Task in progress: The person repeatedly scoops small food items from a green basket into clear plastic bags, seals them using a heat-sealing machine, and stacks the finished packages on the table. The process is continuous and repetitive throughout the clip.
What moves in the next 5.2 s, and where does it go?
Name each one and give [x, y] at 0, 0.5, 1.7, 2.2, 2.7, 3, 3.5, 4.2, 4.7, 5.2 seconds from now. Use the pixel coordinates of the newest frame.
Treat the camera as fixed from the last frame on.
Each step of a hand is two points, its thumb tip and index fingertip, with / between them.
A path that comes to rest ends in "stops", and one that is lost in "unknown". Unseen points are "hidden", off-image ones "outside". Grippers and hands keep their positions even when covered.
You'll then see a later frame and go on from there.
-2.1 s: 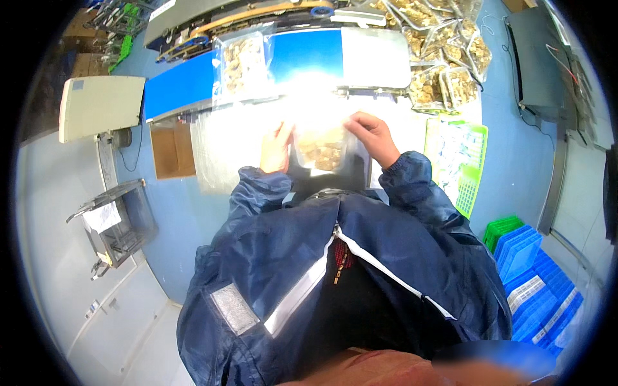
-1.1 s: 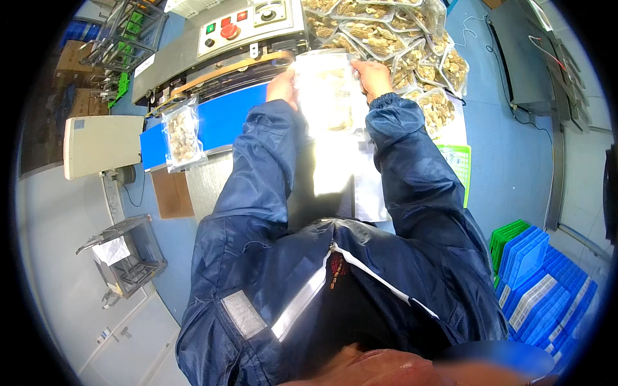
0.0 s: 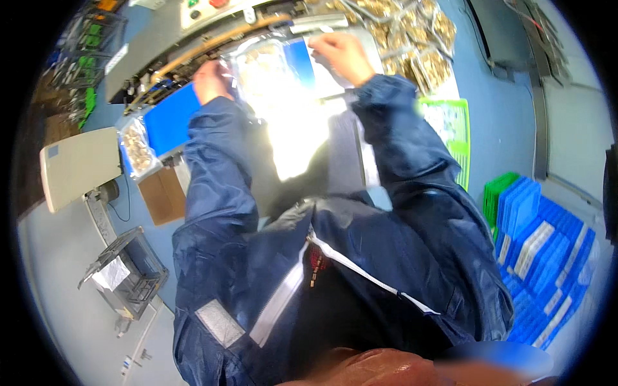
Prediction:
clear bagged tray of food pieces: [265, 75] [176, 147] [176, 147] [176, 147] [176, 147] [176, 147] hidden hidden hidden hidden
clear tray of tan food pieces: [432, 69] [432, 69] [432, 69] [432, 69] [432, 69] [432, 69] [425, 75] [448, 97] [408, 173] [399, 166]
clear plastic bag: hidden [371, 161] [405, 197] [403, 207] [400, 148] [338, 139] [353, 146] [349, 161] [361, 162] [362, 151]
left hand: [215, 64]/[218, 61] [340, 157]/[341, 142] [383, 182]/[385, 187] [408, 205]/[385, 189] [398, 184]/[391, 175] [361, 178]/[349, 169] [360, 174]/[353, 173] [357, 173]/[352, 174] [367, 175]/[361, 170] [366, 171]/[357, 163]
right hand: [319, 47]/[323, 53] [377, 154]/[382, 147] [408, 189]/[402, 190] [411, 209]/[414, 205] [420, 180]/[421, 177] [437, 137]/[430, 132] [440, 63]/[440, 66] [470, 92]/[468, 95] [434, 163]/[429, 162] [416, 164]/[419, 166]

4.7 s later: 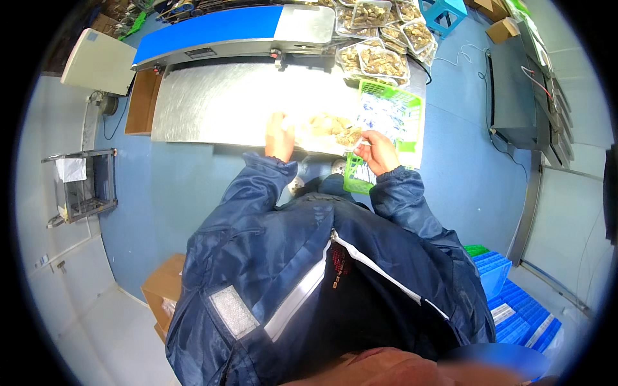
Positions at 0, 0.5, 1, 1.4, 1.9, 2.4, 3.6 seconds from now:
clear tray of tan food pieces: [330, 130] [324, 123] [313, 124] [308, 117] [316, 103] [283, 116] [294, 138]
clear plastic bag: [288, 108] [297, 108] [301, 114] [303, 110] [320, 103] [288, 118] [307, 133]
small white and blue sachet: hidden hidden hidden hidden hidden [370, 163] [350, 110]
left hand: [290, 123]/[285, 116] [296, 129]/[290, 118] [302, 128]/[291, 124] [304, 115]/[302, 114] [314, 112]/[301, 90] [260, 122]/[265, 116] [264, 124]/[277, 121]
right hand: [364, 133]/[360, 133] [345, 131]/[348, 136] [335, 122]/[337, 125] [324, 120]/[327, 123] [343, 122]/[341, 119] [369, 165]/[374, 157] [355, 119]/[350, 108]

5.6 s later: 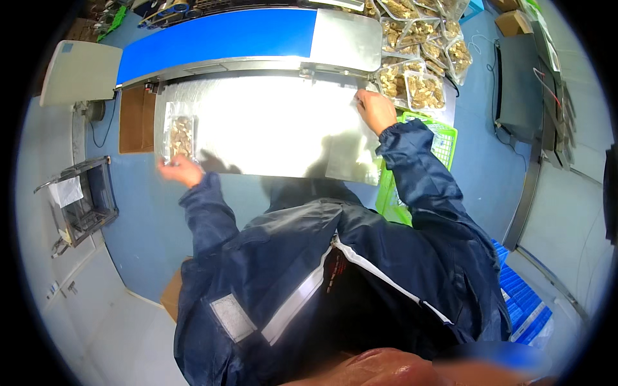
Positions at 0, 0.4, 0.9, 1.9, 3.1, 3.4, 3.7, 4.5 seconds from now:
clear tray of tan food pieces: [425, 91] [425, 91] [425, 91] [413, 85] [360, 160] [344, 164] [325, 148] [319, 188]
clear plastic bag: [348, 130] [354, 143] [355, 150] [300, 120] [332, 129] [332, 142] [324, 142] [335, 194]
left hand: [181, 151]/[171, 155] [369, 154]/[354, 128] [349, 150]/[349, 145] [278, 141]/[281, 123] [328, 148]/[327, 142] [325, 153]/[326, 149] [335, 171]/[345, 155] [302, 156]/[305, 155]
right hand: [359, 104]/[361, 104] [345, 122]/[355, 132] [365, 151]/[380, 154] [436, 84]/[437, 86] [375, 173]/[376, 176] [355, 174]/[359, 177] [341, 160]/[339, 155] [373, 196]/[369, 195]

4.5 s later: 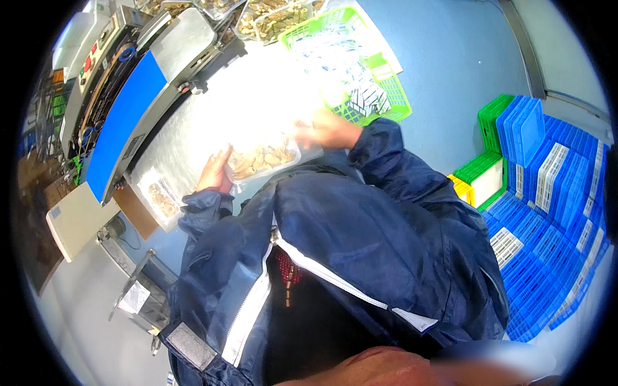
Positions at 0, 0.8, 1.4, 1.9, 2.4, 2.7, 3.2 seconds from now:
clear tray of tan food pieces: [263, 158] [243, 121] [252, 116] [241, 123] [235, 134] [230, 136] [218, 144]
clear plastic bag: [269, 155] [247, 124] [253, 120] [246, 128] [241, 136] [239, 136] [235, 133]
green plastic basket of sachets: [346, 69] [351, 56] [336, 59] stops
small white and blue sachet: hidden hidden hidden hidden hidden [328, 45] [229, 64]
left hand: [222, 148]/[232, 143] [212, 125]/[223, 118] [218, 125]/[225, 121] [212, 134]/[221, 127] [207, 141]/[215, 133] [204, 141]/[213, 134] [199, 147]/[212, 131]
right hand: [298, 133]/[298, 133] [413, 69]/[406, 58] [339, 48]/[340, 36] [329, 26]/[327, 21] [320, 53]/[328, 45] [329, 41]/[337, 41] [242, 72]/[244, 65]

